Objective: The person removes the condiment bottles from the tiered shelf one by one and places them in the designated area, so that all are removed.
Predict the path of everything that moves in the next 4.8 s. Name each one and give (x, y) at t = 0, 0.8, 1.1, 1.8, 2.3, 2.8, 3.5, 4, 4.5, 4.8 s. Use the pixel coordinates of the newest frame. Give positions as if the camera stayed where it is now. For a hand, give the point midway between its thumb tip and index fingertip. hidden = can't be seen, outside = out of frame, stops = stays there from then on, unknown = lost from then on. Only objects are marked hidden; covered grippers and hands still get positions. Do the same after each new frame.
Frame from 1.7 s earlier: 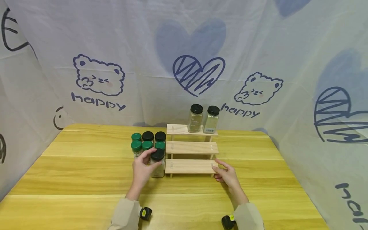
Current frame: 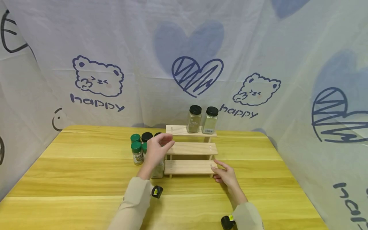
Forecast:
left hand: (174, 137) (185, 128) (187, 124) (193, 112) (196, 108) (197, 109) stops

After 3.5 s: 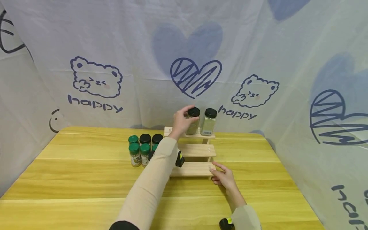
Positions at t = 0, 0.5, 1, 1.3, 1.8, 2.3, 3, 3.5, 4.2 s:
black-lidded glass jar of brown spice: (193, 121) (193, 123) (193, 122) (192, 122) (191, 128) (187, 134) (180, 144) (168, 146) (147, 149)
left hand: (195, 111) (196, 114) (195, 112) (194, 113) (193, 118) (190, 124) (181, 132) (168, 135) (148, 139)

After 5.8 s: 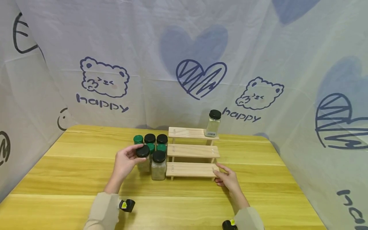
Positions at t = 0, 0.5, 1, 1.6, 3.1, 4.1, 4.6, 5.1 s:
left hand: (145, 150) (147, 152) (147, 155) (146, 155) (140, 150) (160, 152) (170, 150) (178, 149)

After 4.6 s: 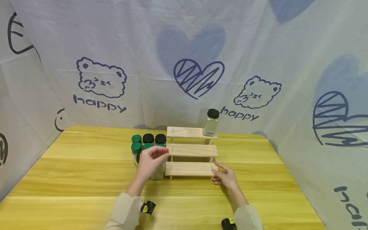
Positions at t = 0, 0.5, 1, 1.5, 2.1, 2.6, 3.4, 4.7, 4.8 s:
left hand: (168, 150) (176, 149) (184, 147) (187, 142) (190, 138) (193, 135) (200, 128) (209, 115) (209, 115)

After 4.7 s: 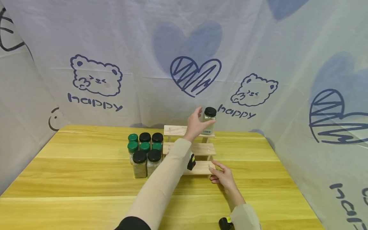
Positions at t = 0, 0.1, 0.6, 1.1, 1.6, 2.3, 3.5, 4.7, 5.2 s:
black-lidded glass jar of pale powder: (208, 121) (208, 121) (208, 121) (208, 122) (208, 123) (207, 125) (205, 135) (196, 150) (191, 156)
left hand: (206, 114) (206, 113) (207, 114) (206, 115) (206, 115) (205, 118) (203, 128) (195, 143) (190, 148)

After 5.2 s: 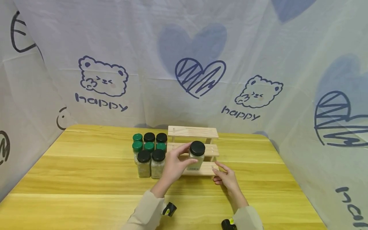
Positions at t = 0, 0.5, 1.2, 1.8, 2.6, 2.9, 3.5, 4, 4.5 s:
black-lidded glass jar of pale powder: (195, 156) (191, 161) (180, 167) (168, 169) (142, 174) (135, 174) (123, 165) (127, 161) (130, 161)
left hand: (194, 149) (190, 154) (178, 161) (166, 164) (141, 168) (134, 168) (122, 160) (126, 154) (129, 154)

